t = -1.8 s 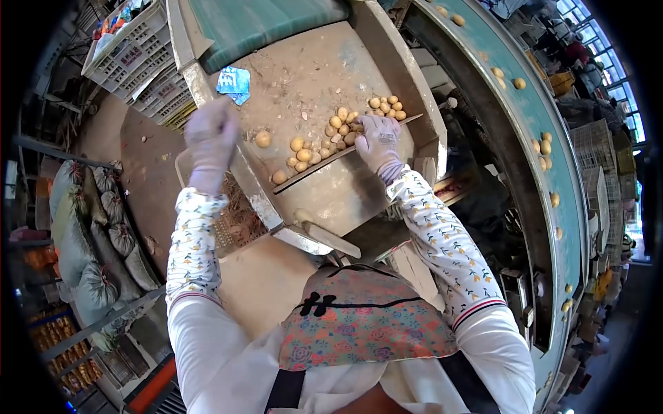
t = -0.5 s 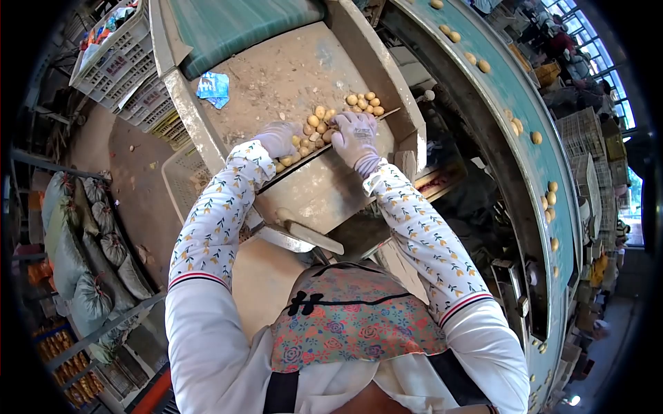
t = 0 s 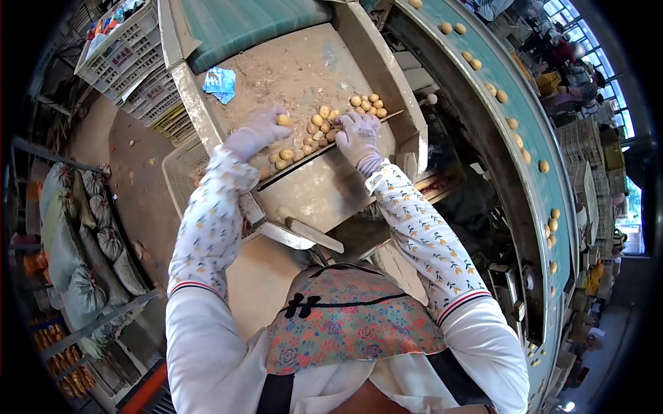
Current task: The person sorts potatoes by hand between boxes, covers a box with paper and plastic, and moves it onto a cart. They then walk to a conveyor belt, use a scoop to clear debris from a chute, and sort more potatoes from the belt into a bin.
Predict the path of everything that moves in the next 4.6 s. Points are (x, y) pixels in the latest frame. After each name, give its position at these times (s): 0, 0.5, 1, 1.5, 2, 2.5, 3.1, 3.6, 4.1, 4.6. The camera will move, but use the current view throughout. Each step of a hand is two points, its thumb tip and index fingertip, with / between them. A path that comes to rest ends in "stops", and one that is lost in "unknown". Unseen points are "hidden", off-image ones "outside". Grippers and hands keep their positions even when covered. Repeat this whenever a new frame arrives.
blue plastic wrapper: (220, 84) (220, 84) (220, 84) (220, 84) (220, 84) (220, 84) (207, 79) hidden hidden hidden
small brownish potato: hidden hidden hidden hidden (301, 107) (191, 146) hidden hidden hidden hidden
left hand: (285, 135)/(278, 120) (212, 125)/(210, 112) (298, 140)/(301, 133) (319, 137)/(316, 133) (304, 122)/(299, 116) (205, 146)/(198, 139) (229, 82)/(224, 77) (179, 150)/(157, 141) (284, 195)/(276, 192) (291, 210)/(282, 192)
right hand: (340, 132)/(339, 123) (339, 131)/(339, 124) (339, 130)/(339, 123) (339, 130)/(338, 125) (339, 131)/(338, 126) (340, 130)/(339, 125) (339, 131)/(338, 125) (340, 131)/(339, 125) (346, 149)/(345, 143) (426, 116)/(424, 123)

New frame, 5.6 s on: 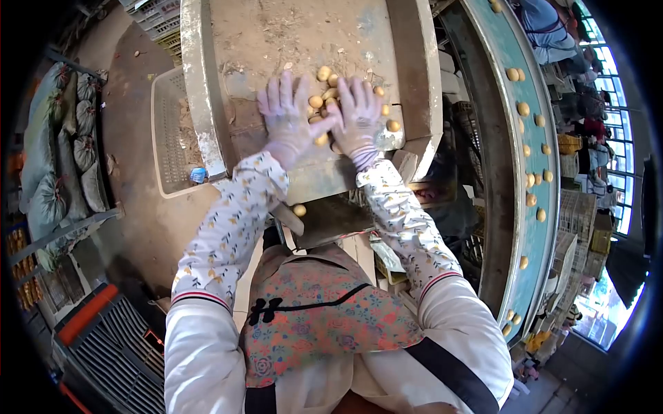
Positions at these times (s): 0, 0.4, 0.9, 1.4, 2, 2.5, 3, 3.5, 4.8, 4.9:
bunch of small potatoes: (326, 101) (328, 147) (344, 184) hidden hidden hidden hidden hidden hidden hidden
left hand: (330, 120)/(307, 80) (330, 134)/(335, 104) (342, 190)/(336, 151) (337, 206)/(337, 181) (217, 69)/(181, 54) (215, 67)/(179, 49) (216, 65)/(178, 47) (215, 65)/(177, 47) (223, 62)/(189, 44) (220, 65)/(188, 49)
right hand: (337, 101)/(351, 77) (329, 118)/(334, 103) (355, 141)/(368, 121) (346, 181)/(353, 166) (283, 114)/(303, 83) (294, 15)/(306, 2) (225, 38)/(224, 26) (219, 32)/(216, 14) (253, 24)/(257, 6) (246, 32)/(245, 14)

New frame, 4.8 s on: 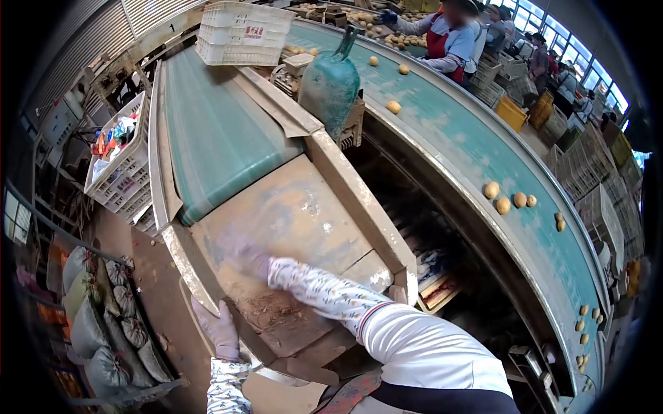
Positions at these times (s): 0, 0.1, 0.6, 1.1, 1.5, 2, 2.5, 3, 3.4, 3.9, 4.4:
green plastic scoop: (329, 87) (329, 87) (324, 75) (344, 353) (365, 373) (360, 369) (360, 362) stops
left hand: (222, 302)/(192, 293) (222, 303)/(192, 295) (216, 305)/(195, 299) (241, 344)/(210, 343) (374, 410)/(391, 407) (385, 387)/(403, 388) (376, 386)/(391, 389) stops
right hand: (228, 254)/(223, 237) (226, 270)/(217, 254) (348, 48)/(343, 41) (379, 374)/(369, 364) (401, 393)/(386, 397) (404, 383)/(387, 385) (228, 301)/(224, 297) (336, 363)/(326, 364) (264, 351)/(252, 341) (283, 315)/(272, 309) (314, 357)/(292, 353)

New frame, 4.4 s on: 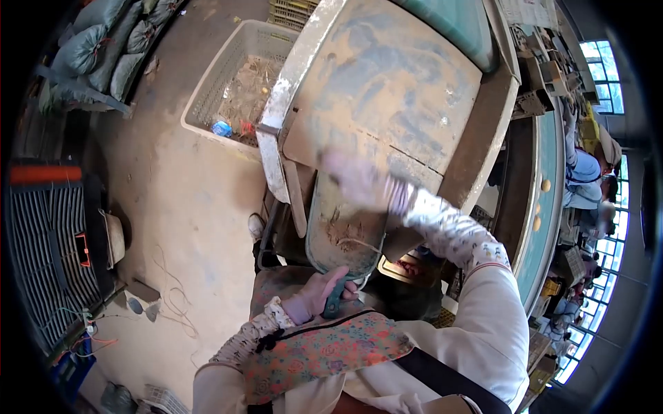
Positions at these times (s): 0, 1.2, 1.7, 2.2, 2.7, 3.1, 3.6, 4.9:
green plastic scoop: (345, 236) (347, 241) (346, 256) (328, 277) (314, 259) (309, 250) (315, 248) (193, 171)
hinged chute gate flap: (368, 155) (368, 155) (381, 137) stops
left hand: (343, 265)/(350, 285) (342, 275)/(346, 289) (333, 295)/(338, 310) (316, 316)/(321, 332) (304, 288)/(307, 302) (304, 279)/(309, 290) (307, 273)/(314, 280) (187, 203)/(188, 214)
right hand: (338, 177)/(324, 150) (456, 205)/(452, 200) (487, 183)/(481, 183) (306, 163)/(292, 145) (307, 177)/(309, 158) (321, 150)/(321, 135) (309, 192)/(296, 173) (256, 163)/(279, 139)

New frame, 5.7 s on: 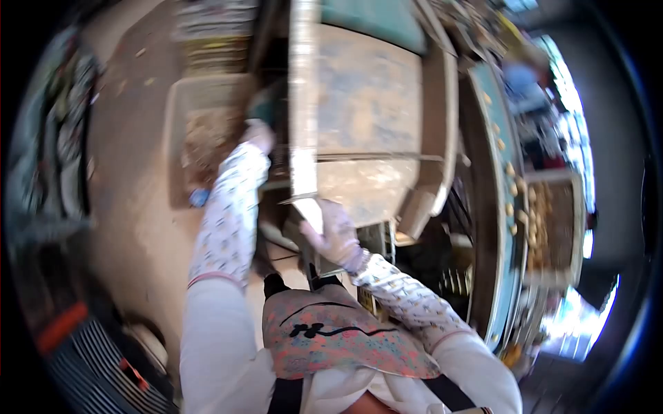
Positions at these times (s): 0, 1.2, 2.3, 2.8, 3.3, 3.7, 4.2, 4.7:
green plastic scoop: (265, 106) (203, 226) (450, 153) (494, 42) (469, 28) (465, 22) stops
left hand: (260, 131)/(247, 123) (225, 254)/(225, 263) (457, 235)/(450, 218) (316, 171)/(289, 152) stops
right hand: (305, 226)/(317, 198) (322, 237)/(324, 218) (447, 202)/(461, 183) (511, 59)/(517, 51) (488, 30)/(497, 35) (467, 55)/(483, 57) (484, 109)/(492, 107) (482, 49)/(505, 44)

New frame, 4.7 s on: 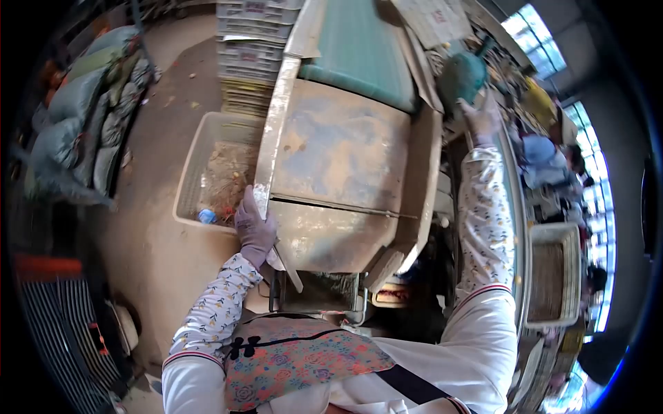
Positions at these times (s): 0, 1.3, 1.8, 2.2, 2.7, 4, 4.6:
left hand: (269, 208)/(248, 185) (269, 210)/(248, 188) (268, 210)/(247, 189) (232, 261)/(218, 234) (182, 308)/(183, 307) (148, 341)/(154, 346) outside
right hand: (460, 101)/(487, 92) (463, 71)/(478, 61) (430, 99)/(439, 83) (235, 216)/(235, 180) (241, 213)/(237, 181) (229, 223)/(220, 196) (227, 262)/(221, 248)

